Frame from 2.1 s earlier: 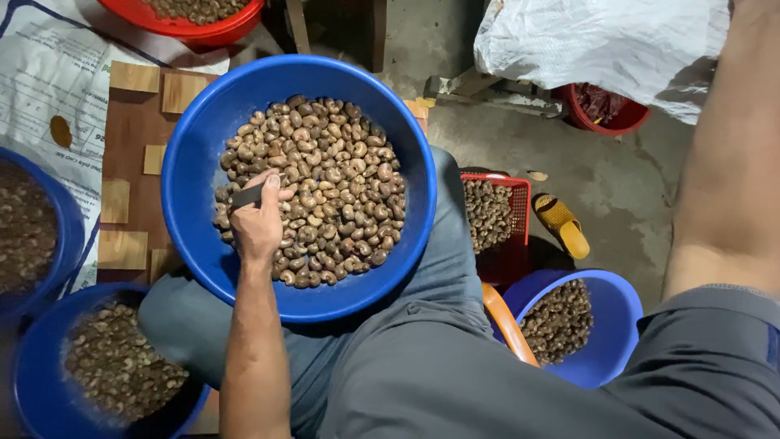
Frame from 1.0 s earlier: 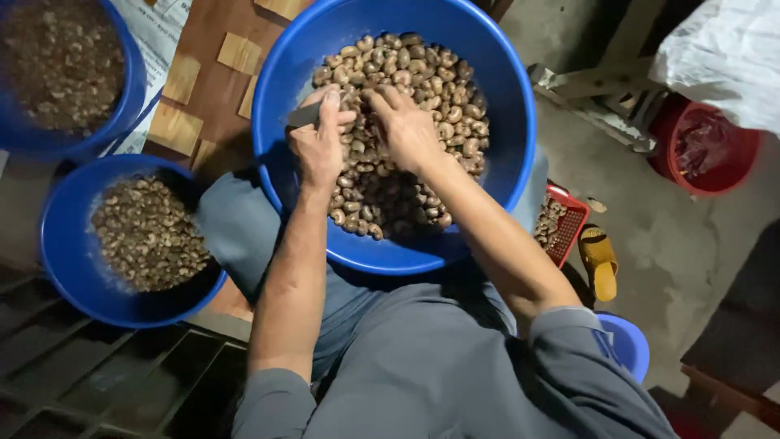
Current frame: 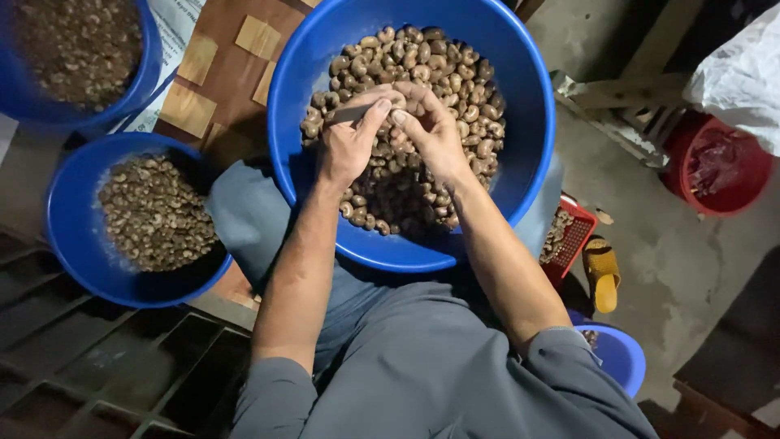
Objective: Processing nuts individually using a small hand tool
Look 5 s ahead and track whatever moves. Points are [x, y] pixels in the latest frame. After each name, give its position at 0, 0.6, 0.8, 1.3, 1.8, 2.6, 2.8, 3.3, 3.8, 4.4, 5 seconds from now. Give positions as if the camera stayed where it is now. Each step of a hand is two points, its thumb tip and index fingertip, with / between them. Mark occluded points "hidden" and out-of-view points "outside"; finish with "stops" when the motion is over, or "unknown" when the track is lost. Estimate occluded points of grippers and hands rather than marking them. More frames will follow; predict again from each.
left hand: [384, 98]/[391, 88] [386, 104]/[393, 98] [384, 104]/[390, 97] [385, 104]/[393, 96] [380, 102]/[386, 95] [383, 104]/[388, 99] [385, 102]/[389, 96] [370, 94]/[373, 86] [389, 101]/[395, 94] stops
right hand: [397, 113]/[397, 86] [387, 126]/[401, 96] [387, 124]/[400, 95] [397, 118]/[398, 101] [512, 138]/[509, 130] [578, 333]/[593, 335] [627, 279]/[654, 288] [388, 139]/[386, 115] [404, 101]/[399, 101] [397, 110]/[394, 87] [399, 113]/[400, 84]

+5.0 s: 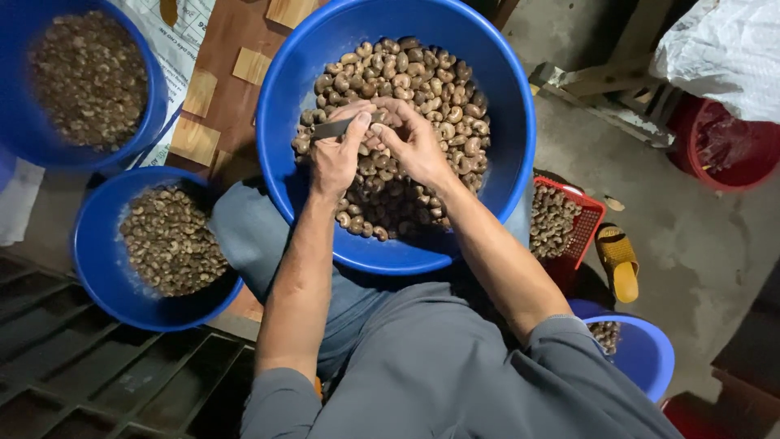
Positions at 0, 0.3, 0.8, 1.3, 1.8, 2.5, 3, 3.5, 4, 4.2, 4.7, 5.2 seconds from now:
brown cashew nut: [379, 116] [375, 117] [378, 118] [379, 117] [377, 112] [592, 163] hidden hidden hidden hidden hidden hidden
left hand: [367, 115]/[373, 108] [362, 113]/[369, 106] [364, 114]/[370, 104] [363, 114]/[373, 105] [362, 112]/[370, 99] [345, 109]/[354, 100] [351, 112]/[359, 104] [349, 111]/[358, 101] [358, 110]/[359, 103] [357, 112]/[360, 105] [370, 115]/[374, 107] [362, 116]/[365, 109]
right hand: [379, 125]/[377, 98] [375, 128]/[375, 98] [371, 125]/[372, 106] [372, 121]/[375, 114] [384, 116]/[371, 108] [578, 170]/[579, 159] [575, 359]/[610, 348] [538, 141]/[545, 118] [390, 136]/[384, 128] [387, 117]/[388, 112] [392, 122]/[388, 100] [376, 128]/[373, 103]

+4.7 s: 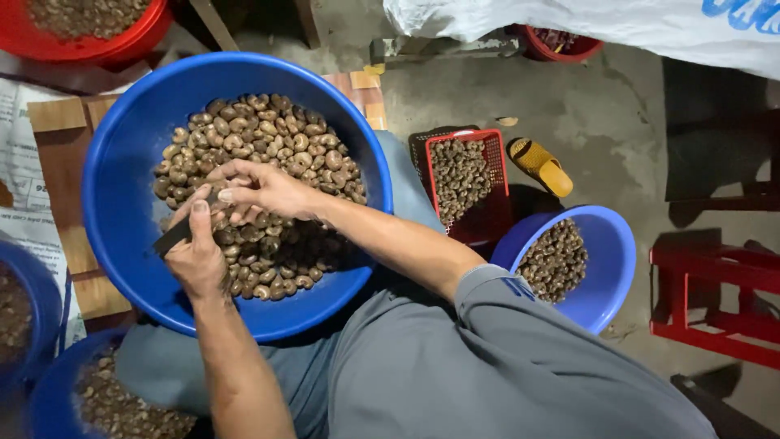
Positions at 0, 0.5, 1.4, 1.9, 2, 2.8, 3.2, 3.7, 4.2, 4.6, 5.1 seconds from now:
small dark knife: [178, 232] [171, 233] [169, 234] [160, 237] [160, 235] [154, 234] [160, 231] [174, 221] [173, 229] [165, 234] [166, 236]
brown cashew nut: [217, 191] [211, 196] [211, 199] [200, 199] [209, 191] hidden hidden hidden hidden hidden hidden
left hand: [197, 202]/[200, 191] [194, 205]/[194, 197] [195, 203]/[197, 192] [181, 205]/[186, 191] [177, 205]/[182, 191] [167, 210]/[176, 193] [177, 208]/[185, 192] [186, 200]/[193, 190] [194, 203]/[201, 190] [191, 205]/[196, 192] [188, 206]/[192, 193]
right hand: [223, 195]/[210, 177] [214, 207]/[199, 186] [215, 210]/[219, 186] [208, 201]/[203, 197] [212, 194]/[208, 188] [563, 261]/[572, 245] [476, 137]/[491, 118] [270, 194]/[247, 187] [220, 201]/[211, 180] [220, 206]/[214, 180] [217, 200]/[217, 177]

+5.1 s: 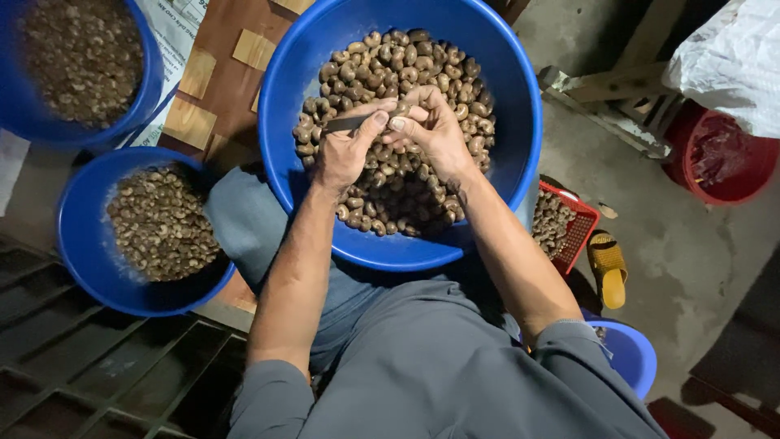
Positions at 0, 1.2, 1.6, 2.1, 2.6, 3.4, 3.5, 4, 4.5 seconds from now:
small dark knife: [347, 123] [339, 118] [344, 120] [343, 119] [324, 111] [331, 111] [330, 110] [331, 109] [346, 120]
brown cashew nut: [400, 110] [389, 111] [392, 109] [395, 113] [584, 165] hidden hidden hidden hidden
left hand: [384, 112]/[392, 102] [378, 109]/[384, 100] [379, 110]/[386, 99] [380, 110]/[386, 99] [350, 95]/[358, 87] [359, 102]/[366, 93] [355, 103]/[364, 96] [355, 100]/[365, 94] [376, 114]/[386, 99]
right hand: [393, 121]/[404, 101] [386, 118]/[392, 109] [394, 119]/[392, 106] [397, 116]/[392, 100] [568, 173]/[576, 161] [620, 247]/[646, 245] [595, 195]/[601, 184] [381, 160]/[364, 148] [391, 119]/[380, 112]

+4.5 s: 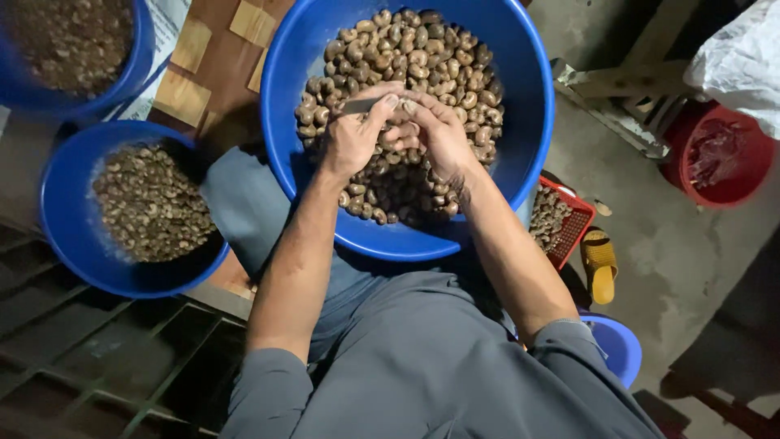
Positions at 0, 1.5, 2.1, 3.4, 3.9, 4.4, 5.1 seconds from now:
small dark knife: [360, 106] [346, 105] [347, 105] [349, 109] [342, 101] [342, 99] [347, 94]
brown cashew nut: [402, 104] [405, 94] [401, 100] [405, 100] [512, 133] hidden hidden
left hand: [391, 100]/[402, 86] [387, 91]/[397, 79] [389, 95]/[396, 87] [399, 95]/[404, 83] [381, 87]/[389, 76] [373, 90]/[380, 79] [376, 89]/[382, 81]
right hand: [405, 107]/[392, 99] [409, 105]/[402, 78] [394, 117]/[403, 87] [408, 111]/[411, 91] [514, 135]/[528, 118] [602, 327]/[594, 326] [502, 139]/[499, 119]

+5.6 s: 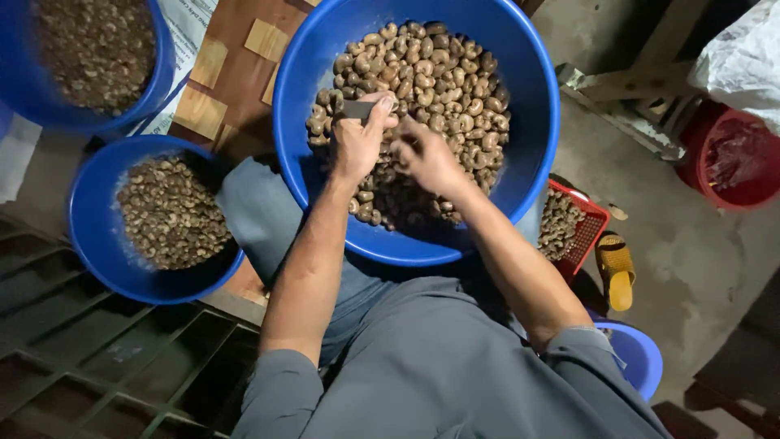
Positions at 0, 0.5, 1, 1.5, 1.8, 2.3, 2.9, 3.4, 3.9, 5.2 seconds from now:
left hand: [387, 99]/[390, 93] [398, 104]/[406, 94] [398, 104]/[406, 95] [398, 105]/[410, 92] [395, 102]/[403, 89] [397, 104]/[408, 94] [390, 100]/[402, 87] [402, 107]/[407, 98] [401, 104]/[405, 94] [405, 112]/[412, 99]
right hand: [395, 154]/[396, 141] [406, 120]/[410, 91] [409, 116]/[411, 88] [425, 107]/[416, 85] [422, 109]/[412, 88] [420, 110]/[413, 86] [418, 114]/[414, 87] [408, 125]/[414, 94] [412, 114]/[407, 101] [428, 107]/[409, 103]

